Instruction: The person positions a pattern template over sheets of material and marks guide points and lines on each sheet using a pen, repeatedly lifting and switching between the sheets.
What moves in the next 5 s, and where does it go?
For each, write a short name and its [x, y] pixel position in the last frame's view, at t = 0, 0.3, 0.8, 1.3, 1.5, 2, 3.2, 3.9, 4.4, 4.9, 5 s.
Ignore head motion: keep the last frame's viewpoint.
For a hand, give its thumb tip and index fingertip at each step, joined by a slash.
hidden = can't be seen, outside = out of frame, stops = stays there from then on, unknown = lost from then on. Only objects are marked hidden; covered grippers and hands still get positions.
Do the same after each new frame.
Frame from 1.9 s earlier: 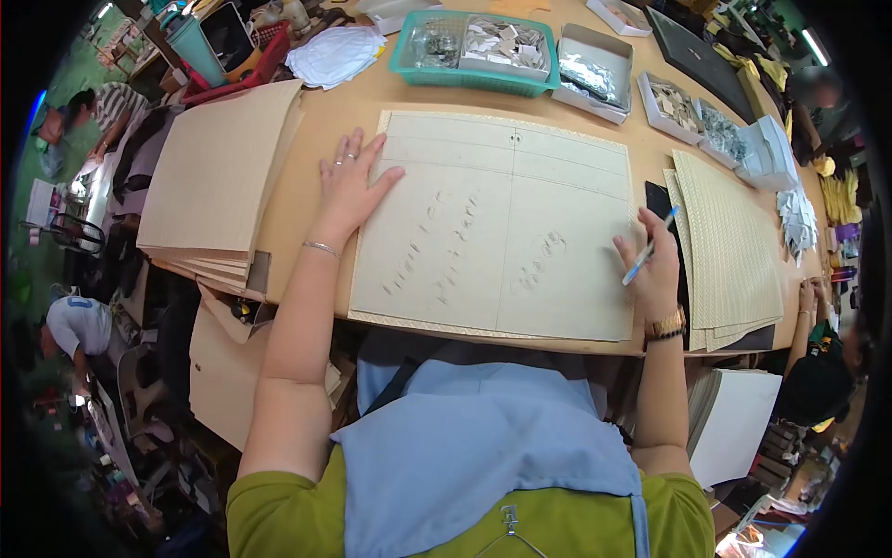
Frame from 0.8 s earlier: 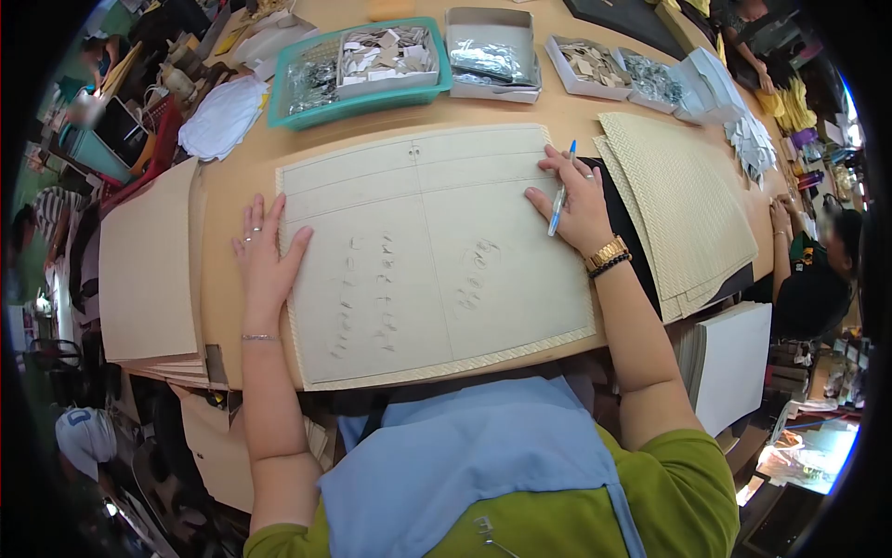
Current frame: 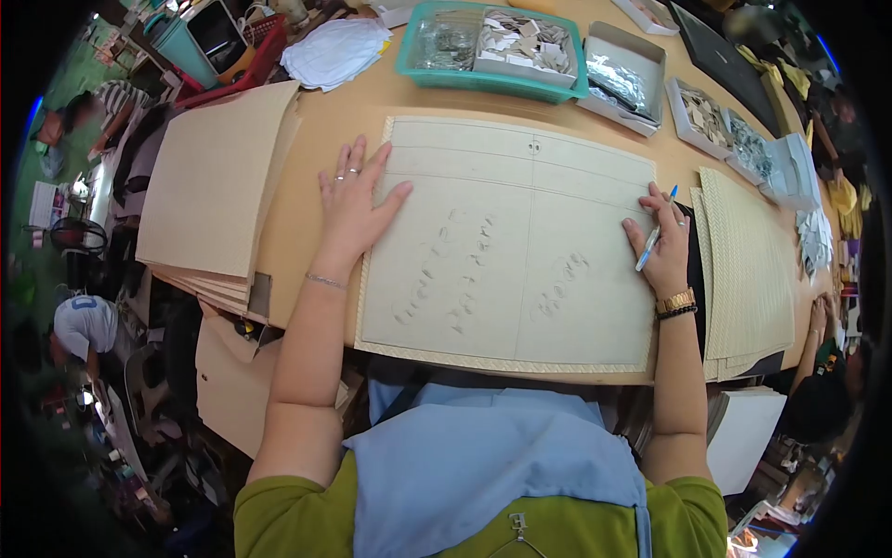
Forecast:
blue ballpoint pen: [655, 230] [655, 229] [668, 221] [583, 117] [579, 119] [569, 123] [578, 123] [578, 123] [607, 157] [433, 356] [460, 353]
left hand: [406, 188]/[386, 146] [421, 188]/[415, 142] [497, 220]/[482, 157] stops
right hand: [626, 226]/[643, 201] [626, 228]/[654, 190] [650, 207]/[666, 183] [549, 128]/[552, 133] [546, 131]/[551, 135] [538, 138]/[545, 138] [546, 138]/[551, 138] [545, 139]/[549, 137] [555, 157]/[555, 151] [409, 360]/[406, 357] [425, 361]/[422, 358]

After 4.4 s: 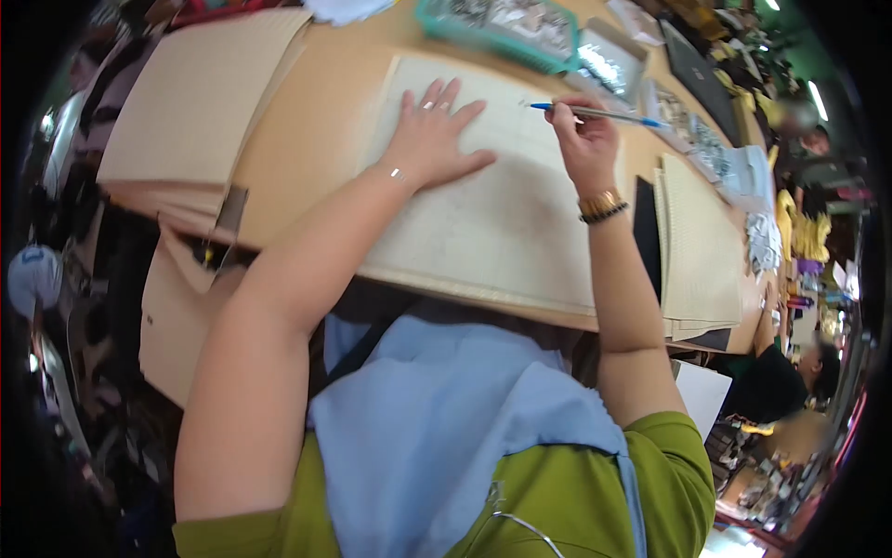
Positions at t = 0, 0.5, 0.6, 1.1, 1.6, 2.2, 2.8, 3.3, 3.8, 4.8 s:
cardboard pattern template with handwriting: [495, 188] [495, 188] [495, 188] [495, 188] [495, 188] [495, 188] [405, 171] [472, 215] [242, 41] [236, 63]
blue ballpoint pen: [596, 113] [421, 272] [449, 270] [524, 286] [613, 319] [671, 308] [622, 302] [620, 300] [629, 280] [712, 290]
cream woven-texture sheet: [495, 191] [495, 191] [495, 191] [495, 191] [495, 191] [495, 191] [495, 191] [495, 191] [490, 192] [707, 252]
right hand: [553, 107]/[552, 102] [393, 279]/[393, 272] [410, 280]/[411, 273] [486, 287]/[486, 285] [582, 313]/[586, 311] [649, 295]/[644, 288] [605, 287]/[618, 274] [608, 287]/[615, 274] [620, 261]/[630, 249] [707, 275]/[723, 280]

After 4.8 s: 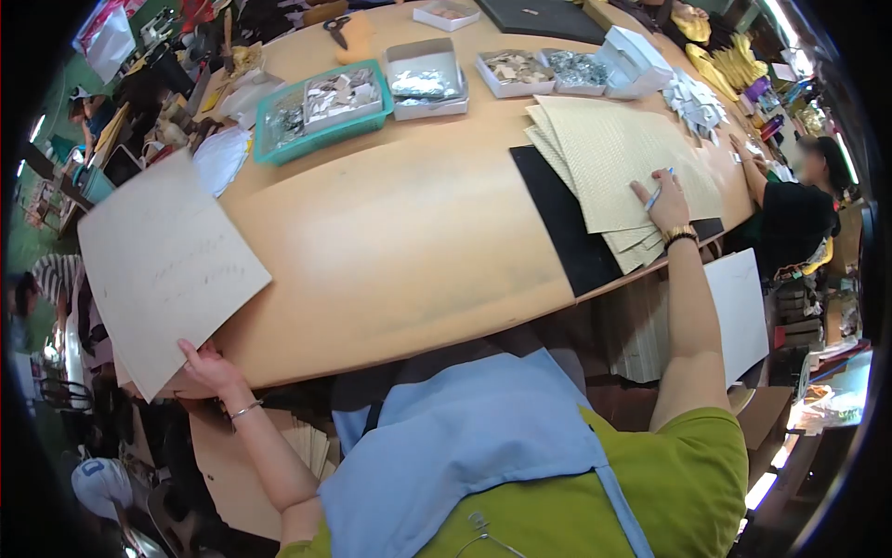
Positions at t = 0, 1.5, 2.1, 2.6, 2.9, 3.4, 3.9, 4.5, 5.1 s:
cardboard pattern template with handwriting: [164, 268] [580, 103] [572, 97] [563, 101] [571, 104] [565, 108] [576, 99] [408, 245] [403, 244]
blue ballpoint pen: [658, 190] [714, 219] [701, 227] [688, 227] [693, 225] [700, 233] [717, 220] [534, 211] [527, 211]
cream woven-texture sheet: hidden [204, 277] [326, 273] [323, 287] [323, 287] [323, 287] [395, 251] stops
cream woven-texture sheet: hidden [211, 275] [350, 257] [371, 253] [353, 254] [180, 304] stops
left hand: [176, 341]/[178, 326] [192, 272]/[203, 274] [417, 291]/[390, 239] [283, 276]/[243, 264] [239, 269]/[238, 271] [133, 276]/[106, 253] [375, 276]/[344, 229] [292, 255]/[274, 229] [295, 255]/[267, 226]
right hand: [641, 181]/[663, 171] [693, 168]/[680, 150] [678, 168]/[660, 150] [671, 177]/[656, 156] [677, 177]/[661, 158] [678, 180]/[664, 162] [691, 163]/[671, 147] [503, 206]/[514, 181] [496, 211]/[508, 182]

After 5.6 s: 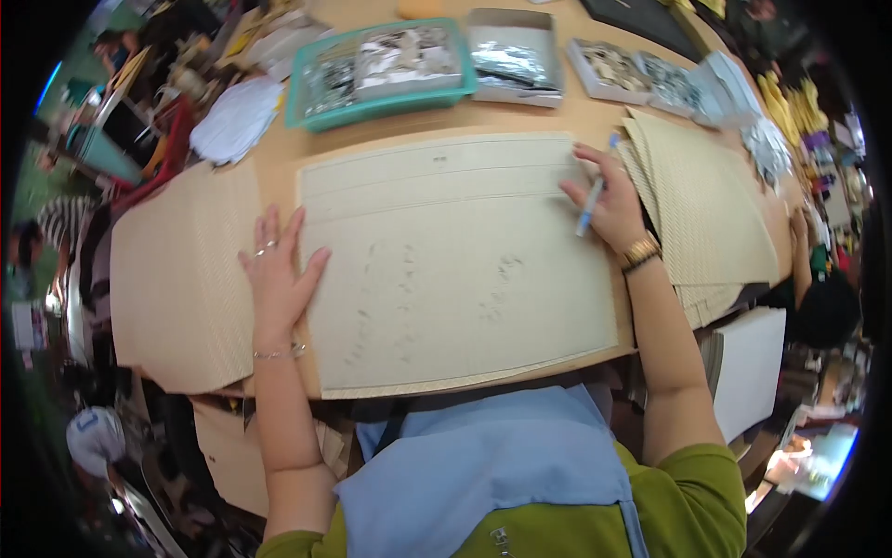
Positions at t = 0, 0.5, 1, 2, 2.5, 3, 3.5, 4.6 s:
blue ballpoint pen: [596, 186] [586, 177] [586, 179] [587, 181] [582, 179] [587, 170] [333, 132] [362, 131]
right hand: [563, 188]/[578, 155] [555, 187]/[567, 160] [555, 186]/[571, 161] [555, 185]/[566, 159] [557, 183]/[571, 147] [559, 162]/[567, 138] [308, 156]/[314, 151] [331, 151]/[333, 146]

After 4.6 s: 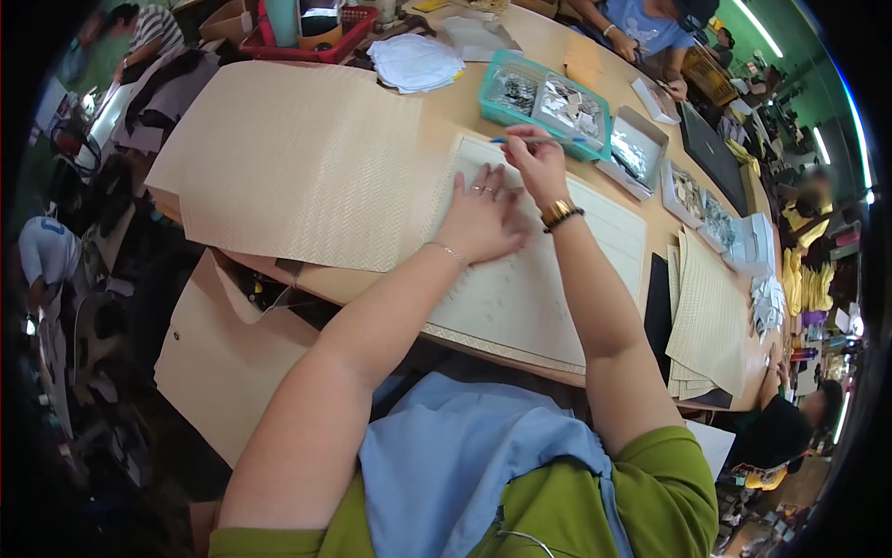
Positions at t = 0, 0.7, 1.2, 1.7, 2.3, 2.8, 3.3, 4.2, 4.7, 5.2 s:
blue ballpoint pen: [537, 141] [675, 223] [671, 225] [672, 224] [687, 229] [603, 176] [596, 174] [604, 182] stops
left hand: [523, 238]/[513, 188] [625, 278]/[639, 231] [619, 286]/[629, 235] [620, 287]/[631, 233] [572, 248]/[580, 185] [500, 250]/[509, 186] stops
right hand: [509, 138]/[506, 136] [657, 218]/[656, 218] [652, 224]/[650, 224] [652, 222]/[650, 224] [671, 215]/[666, 212] [581, 181]/[580, 185] [574, 181]/[573, 187] [579, 187]/[580, 187] stops

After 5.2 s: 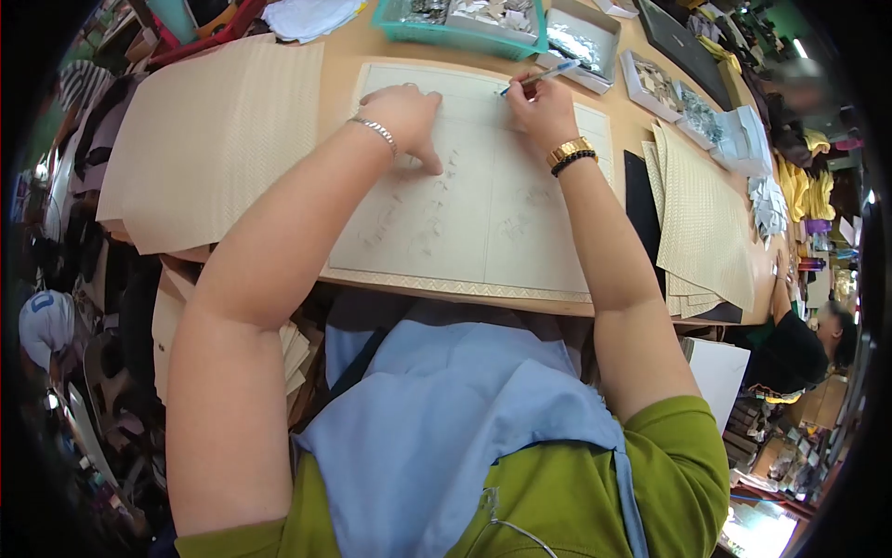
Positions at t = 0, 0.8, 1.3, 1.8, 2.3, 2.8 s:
blue ballpoint pen: [539, 77] [430, 273] [517, 266] [612, 305] [632, 304] [608, 259]
left hand: [430, 173]/[428, 102] [432, 171]/[421, 123] [430, 173]/[425, 112] [425, 168]/[432, 98] [422, 168]/[430, 96] [402, 173]/[367, 116]
right hand: [513, 86]/[517, 87] [393, 283]/[384, 275] [480, 271]/[473, 270] [583, 299]/[584, 297] [603, 298]/[604, 297] [594, 253]/[606, 238]

